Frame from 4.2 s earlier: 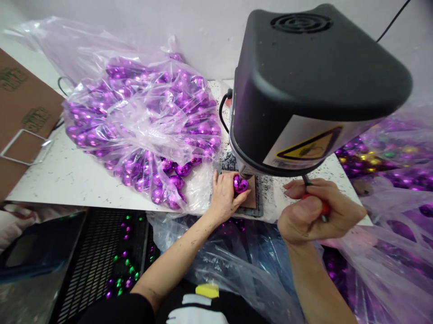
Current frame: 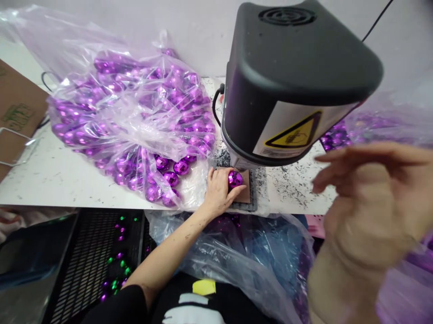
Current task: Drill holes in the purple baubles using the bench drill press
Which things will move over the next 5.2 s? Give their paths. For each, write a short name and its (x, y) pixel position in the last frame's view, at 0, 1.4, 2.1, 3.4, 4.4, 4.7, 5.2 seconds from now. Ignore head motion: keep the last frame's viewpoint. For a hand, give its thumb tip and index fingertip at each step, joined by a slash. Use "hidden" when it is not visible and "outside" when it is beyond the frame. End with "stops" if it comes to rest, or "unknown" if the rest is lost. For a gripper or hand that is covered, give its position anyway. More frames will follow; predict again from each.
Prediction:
drill press lever with red grip: hidden (317, 200) (309, 200) hidden (357, 98) (357, 99) (363, 158)
shiny purple bauble: (235, 180) (236, 180) (235, 181) (214, 228) hidden hidden hidden
shiny purple bauble: hidden hidden hidden (165, 164) (231, 180) (235, 181) (236, 180)
left hand: (243, 185)/(236, 174) (241, 185)/(234, 173) (241, 185)/(234, 172) (187, 172)/(181, 163) (235, 187)/(232, 170) (243, 187)/(237, 174) (241, 185)/(235, 173)
right hand: (357, 167)/(351, 154) (290, 183)/(292, 177) (285, 185)/(282, 181) (361, 87)/(330, 109) (367, 61)/(327, 101) (365, 64)/(327, 102) (348, 134)/(322, 141)

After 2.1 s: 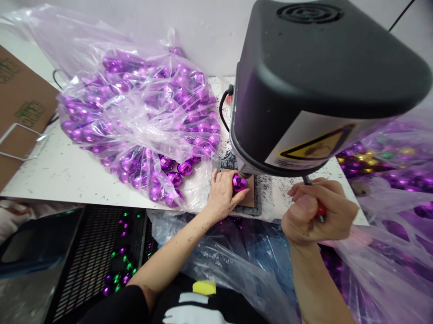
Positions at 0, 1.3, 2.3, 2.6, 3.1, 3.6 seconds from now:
drill press lever with red grip: (318, 208) hidden (378, 101) (379, 102) (382, 166) (333, 207)
shiny purple bauble: (239, 183) (216, 231) hidden hidden hidden hidden
shiny purple bauble: hidden (169, 164) (235, 182) (240, 184) stops
left hand: (246, 188)/(239, 174) (191, 172)/(185, 162) (240, 190)/(237, 173) (248, 190)/(242, 176) (246, 188)/(240, 175) (245, 188)/(239, 175)
right hand: (294, 193)/(291, 188) (393, 91)/(350, 114) (406, 61)/(348, 105) (403, 65)/(348, 106) (376, 144)/(341, 149) (312, 189)/(303, 188)

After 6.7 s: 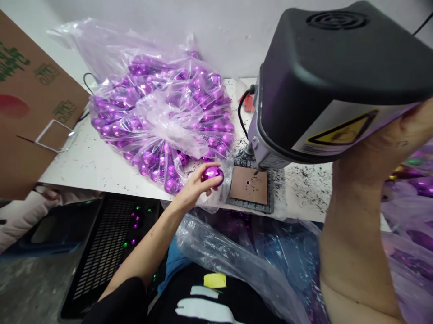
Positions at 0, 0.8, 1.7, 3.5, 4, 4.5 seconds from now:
drill press lever with red grip: hidden (420, 97) (425, 103) (427, 133) hidden hidden
shiny purple bauble: (213, 176) (248, 177) (254, 179) (253, 180) (248, 231) hidden
shiny purple bauble: hidden (185, 192) (185, 192) (185, 192) (185, 192) (206, 177)
left hand: (221, 175)/(218, 163) (252, 184)/(247, 168) (259, 184)/(254, 173) (260, 186)/(253, 172) (226, 204)/(224, 188) (198, 187)/(198, 170)
right hand: (406, 72)/(368, 106) (429, 72)/(385, 109) (430, 79)/(371, 111) (410, 121)/(368, 128) (412, 73)/(362, 107) (404, 73)/(360, 103)

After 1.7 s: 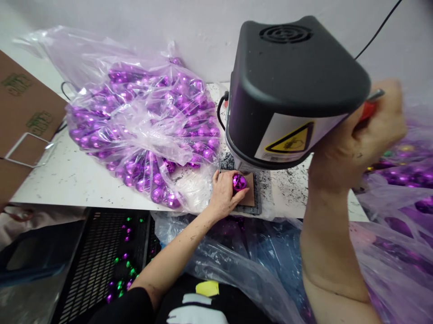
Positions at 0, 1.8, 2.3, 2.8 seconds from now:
drill press lever with red grip: (367, 110) (373, 136) hidden hidden
shiny purple bauble: (239, 183) (239, 183) (236, 236) hidden
shiny purple bauble: (173, 200) (173, 200) (173, 200) (194, 184)
left hand: (246, 187)/(240, 176) (246, 189)/(239, 176) (214, 210)/(211, 194) (186, 194)/(184, 177)
right hand: (364, 89)/(330, 116) (356, 127)/(329, 131) (355, 83)/(324, 111) (351, 82)/(323, 107)

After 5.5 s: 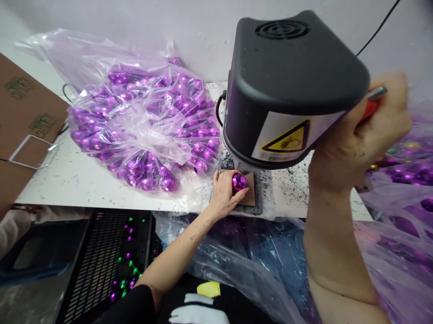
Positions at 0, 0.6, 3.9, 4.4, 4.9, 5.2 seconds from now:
drill press lever with red grip: (369, 108) (326, 193) (362, 99) (362, 99) (353, 145) (348, 172)
shiny purple bauble: (201, 167) (201, 167) (222, 184) (234, 182) (239, 182) (238, 183)
left hand: (245, 187)/(240, 176) (245, 188)/(239, 175) (221, 183)/(223, 172) (241, 188)/(235, 173) (246, 188)/(238, 176) (245, 188)/(238, 176)
right hand: (372, 78)/(334, 111) (297, 178)/(307, 176) (351, 69)/(327, 100) (364, 66)/(333, 99) unknown

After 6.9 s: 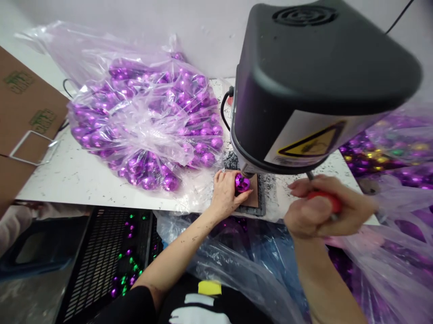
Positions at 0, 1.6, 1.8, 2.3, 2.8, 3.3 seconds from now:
drill press lever with red grip: (326, 201) (392, 99) (392, 98) (395, 97) (394, 96) (402, 101)
shiny purple bauble: hidden (197, 176) (202, 186) (231, 180) (241, 182) (242, 182)
left hand: (250, 189)/(241, 176) (206, 184)/(198, 166) (212, 197)/(206, 174) (236, 179)/(234, 172) (248, 187)/(240, 172) (248, 188)/(242, 175)
right hand: (309, 190)/(303, 179) (398, 68)/(356, 107) (393, 71)/(353, 106) (401, 68)/(360, 108) (399, 68)/(362, 108) (403, 80)/(355, 113)

